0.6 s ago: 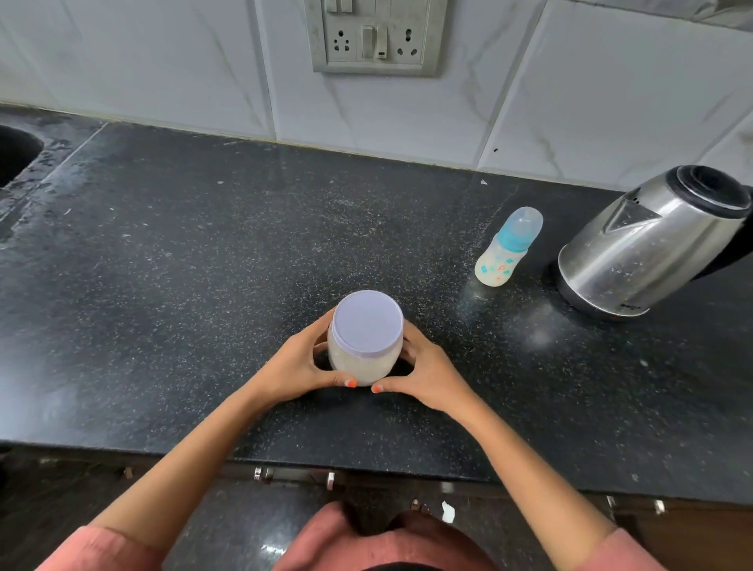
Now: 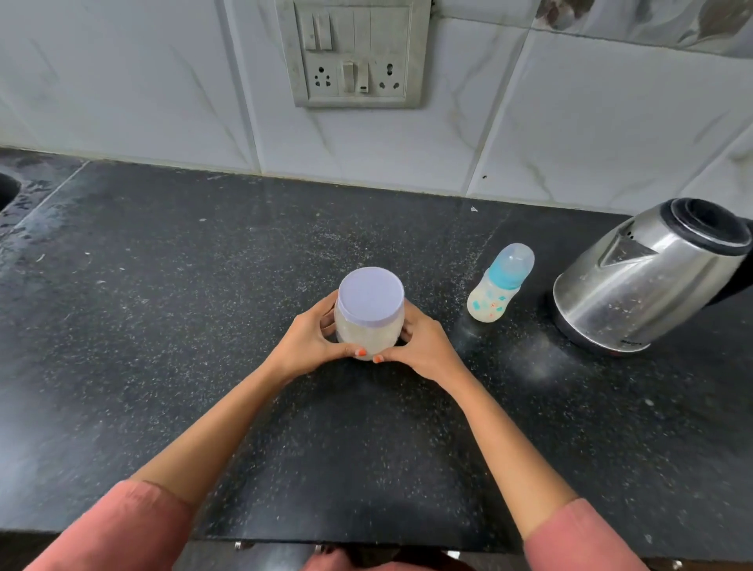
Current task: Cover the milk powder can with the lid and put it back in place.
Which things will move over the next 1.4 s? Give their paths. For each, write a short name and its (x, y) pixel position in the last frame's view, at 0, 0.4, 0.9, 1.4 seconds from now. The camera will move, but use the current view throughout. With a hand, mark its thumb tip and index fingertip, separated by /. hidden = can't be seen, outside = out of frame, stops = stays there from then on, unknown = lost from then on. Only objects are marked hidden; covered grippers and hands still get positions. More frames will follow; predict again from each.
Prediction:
milk powder jar with lavender lid: (369, 312) (382, 276) stops
left hand: (370, 356)/(354, 288) (382, 312)/(365, 259) (379, 304)/(363, 251) (362, 287)/(357, 252)
right hand: (373, 361)/(383, 298) (385, 317)/(396, 266) (384, 311)/(394, 266) (428, 290)/(430, 271)

